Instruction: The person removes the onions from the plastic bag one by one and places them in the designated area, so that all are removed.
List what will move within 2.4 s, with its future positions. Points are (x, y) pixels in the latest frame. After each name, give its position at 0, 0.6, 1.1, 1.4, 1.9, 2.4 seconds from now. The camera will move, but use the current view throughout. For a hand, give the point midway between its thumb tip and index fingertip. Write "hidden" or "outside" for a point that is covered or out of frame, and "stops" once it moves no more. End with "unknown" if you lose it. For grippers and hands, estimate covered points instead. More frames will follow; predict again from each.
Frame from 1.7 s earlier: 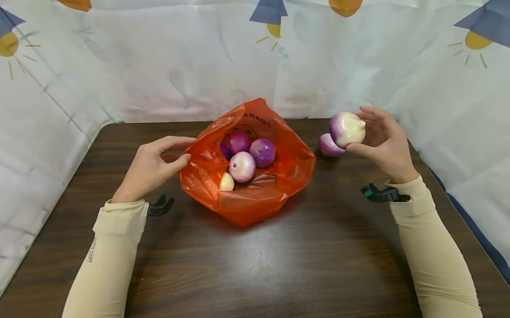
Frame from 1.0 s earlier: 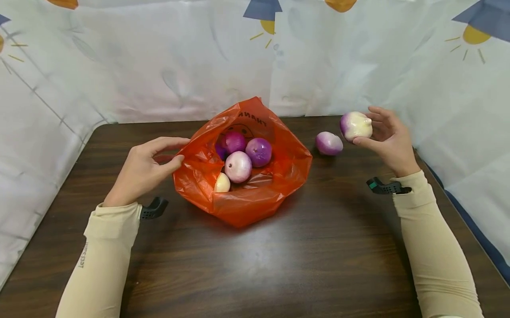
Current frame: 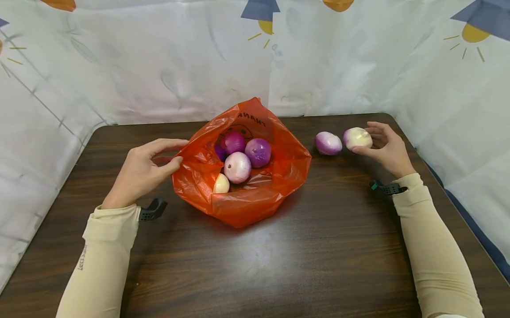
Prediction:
cream onion with purple tinge: (358, 140) (356, 145) (358, 146) (355, 147) (352, 149) (352, 149)
right hand: (357, 136) (352, 143) (353, 143) (355, 143) (357, 133) (325, 123)

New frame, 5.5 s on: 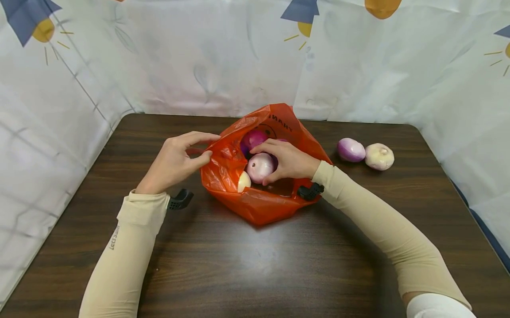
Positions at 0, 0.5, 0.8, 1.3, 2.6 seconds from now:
pale lilac onion: (260, 168) (261, 167) (264, 164) (271, 161) (321, 146)
right hand: (248, 169) (250, 168) (254, 166) (261, 163) (315, 148)

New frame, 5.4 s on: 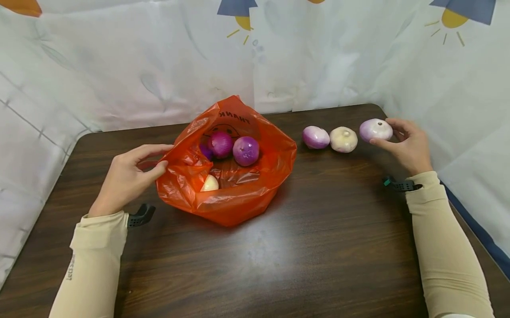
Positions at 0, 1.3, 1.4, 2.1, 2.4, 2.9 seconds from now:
pale lilac onion: (375, 132) (374, 141) (374, 142) (380, 150) stops

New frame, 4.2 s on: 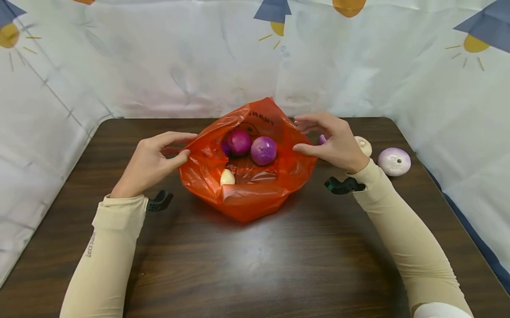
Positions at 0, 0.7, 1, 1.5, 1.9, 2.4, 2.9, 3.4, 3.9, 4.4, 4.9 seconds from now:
cream white onion: (227, 178) (227, 178) (227, 178) (227, 178) (227, 178) (222, 180) (225, 179) (236, 175) (245, 168) (257, 161) (273, 154)
right hand: (289, 135) (236, 150) (226, 161) (218, 171) (212, 177) (204, 180) (209, 178) (225, 174) (237, 170) (250, 163) (267, 156)

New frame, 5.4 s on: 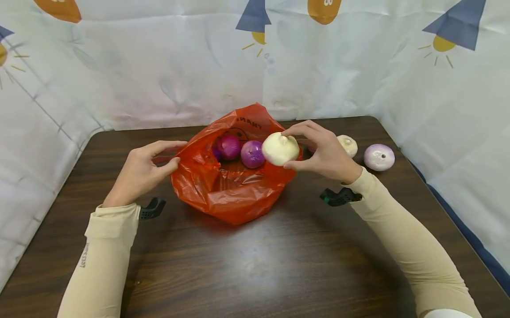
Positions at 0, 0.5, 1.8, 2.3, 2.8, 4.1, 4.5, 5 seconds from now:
cream white onion: (280, 148) (298, 148) (325, 147) (329, 152) (328, 157) (327, 162) (322, 166) (322, 166)
right hand: (276, 152) (294, 151) (322, 151) (324, 156) (324, 161) (323, 162) (325, 160) (329, 147)

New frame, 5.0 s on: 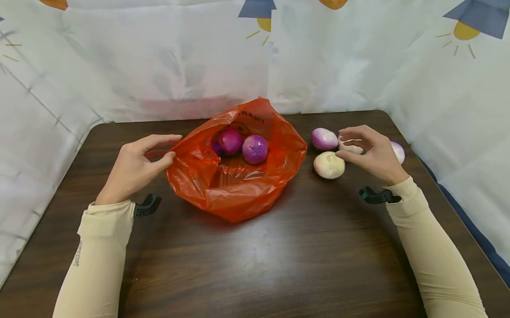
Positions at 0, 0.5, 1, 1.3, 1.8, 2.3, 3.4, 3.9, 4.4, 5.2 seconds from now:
violet onion: (255, 149) (255, 149) (255, 149) (255, 149) (255, 149) (255, 149) (254, 152) (254, 154) (253, 156) (252, 162)
right hand: (334, 145) (311, 136) (277, 136) (257, 140) (236, 133) (233, 141) (243, 148) (245, 149) (243, 155) (243, 162)

